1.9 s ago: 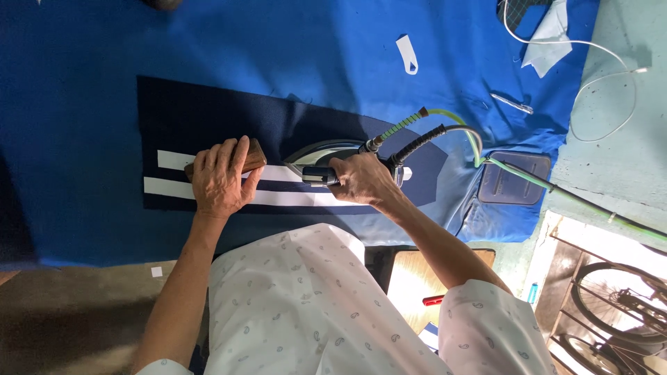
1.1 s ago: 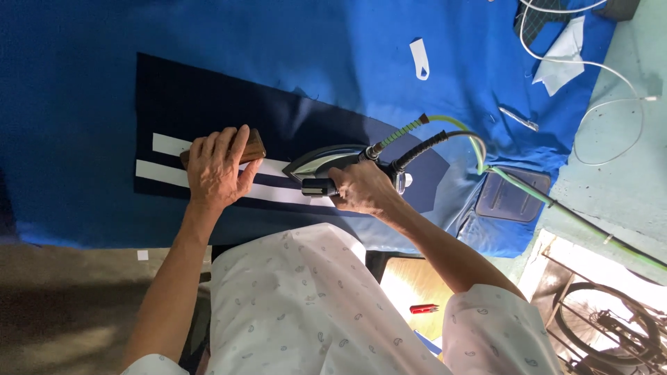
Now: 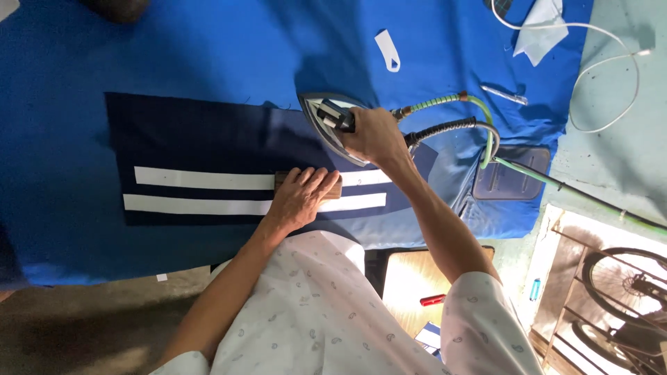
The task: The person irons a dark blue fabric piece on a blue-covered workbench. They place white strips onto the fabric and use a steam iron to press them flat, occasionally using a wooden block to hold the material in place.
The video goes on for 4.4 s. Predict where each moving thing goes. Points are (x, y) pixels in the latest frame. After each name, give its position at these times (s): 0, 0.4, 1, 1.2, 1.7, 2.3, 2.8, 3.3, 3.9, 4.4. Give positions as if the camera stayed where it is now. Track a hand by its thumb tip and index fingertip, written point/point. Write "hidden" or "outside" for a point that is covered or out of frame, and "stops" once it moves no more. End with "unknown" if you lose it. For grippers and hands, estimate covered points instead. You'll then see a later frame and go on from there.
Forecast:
steam iron: (340, 125) (327, 155) (135, 138) (91, 118) (82, 108) (81, 103) (112, 127) (105, 114) (275, 132) (99, 109)
wooden block: (307, 185) (176, 170) outside outside outside outside outside outside outside outside
left hand: (326, 191)/(340, 172) (212, 176)/(200, 143) (12, 136)/outside outside outside outside outside outside (8, 130)/outside (3, 130)/outside
right hand: (341, 136)/(350, 132) (330, 180)/(326, 168) (116, 185)/(147, 156) (62, 155)/(110, 136) (50, 134)/(105, 125) (43, 126)/(105, 119) (89, 173)/(137, 149) (63, 147)/(130, 137) (264, 166)/(284, 148) (66, 141)/(113, 126)

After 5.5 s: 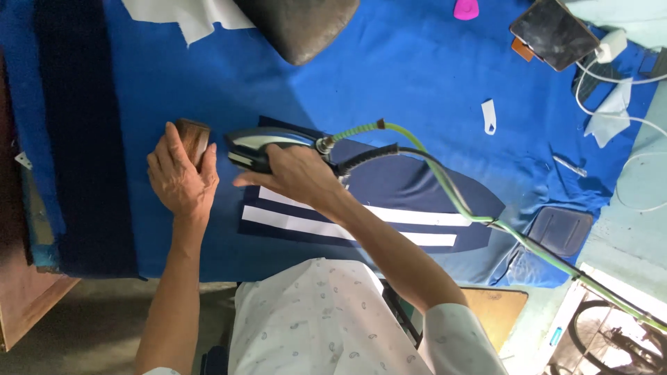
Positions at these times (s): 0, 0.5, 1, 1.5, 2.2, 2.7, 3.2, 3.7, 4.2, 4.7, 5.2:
steam iron: (273, 151) (406, 203) (461, 194) (411, 172) (424, 162) (514, 178) (525, 277) (481, 264) (466, 255) stops
wooden block: (189, 146) (302, 165) (354, 161) (310, 124) (338, 192) (394, 189) (441, 170) (400, 160) stops
left hand: (215, 143)/(168, 123) (323, 186)/(337, 156) (387, 178)/(393, 149) (346, 133)/(339, 100) (364, 209)/(381, 190) (415, 207)/(439, 191) (474, 189)/(489, 168) (469, 205)/(478, 197) (480, 224)/(466, 220) (465, 218)/(458, 216) (469, 215)/(463, 214)
right hand: (241, 183)/(276, 171) (386, 231)/(405, 219) (446, 221)/(467, 209) (386, 201)/(413, 186) (403, 179)/(428, 178) (504, 164)/(510, 181) (526, 273)/(523, 288) (475, 267)/(476, 274) (462, 251)/(457, 265) stops

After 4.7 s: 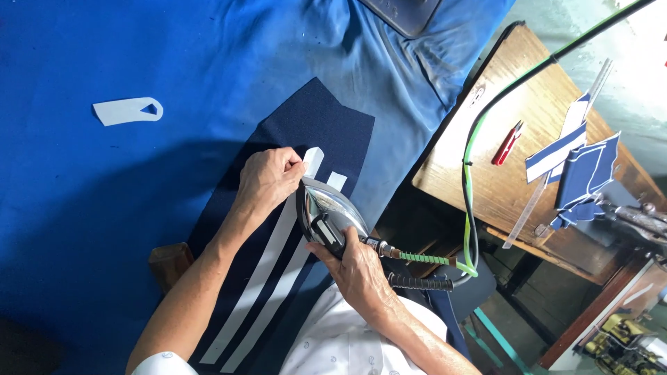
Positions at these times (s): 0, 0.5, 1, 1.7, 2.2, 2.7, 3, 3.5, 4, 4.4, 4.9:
steam iron: (331, 221) (335, 219) (345, 216) (341, 202) (334, 203) (303, 214) (283, 206) (296, 201) (294, 197) (287, 199) (284, 212)
wooden block: (175, 275) (175, 275) (175, 275) (175, 275) (175, 275) (175, 284) (174, 279) (174, 276) (246, 243) (242, 231) (241, 235)
left hand: (302, 165)/(296, 175) (298, 161)/(291, 174) (300, 161)/(287, 173) (284, 150)/(268, 162) (204, 206)/(201, 208) (196, 285)/(143, 286) (191, 281)/(143, 286) (188, 273)/(139, 285) (258, 245)/(222, 244) (254, 232)/(217, 227) (254, 316)/(230, 323)
right hand: (313, 249)/(337, 238) (313, 250)/(337, 237) (322, 244)/(347, 241) (312, 227)/(340, 228) (304, 221)/(334, 227) (282, 211)/(316, 211) (288, 227)/(306, 205) (326, 214)/(316, 206) (322, 204)/(306, 200) (307, 214)/(297, 209) (347, 179)/(309, 185)

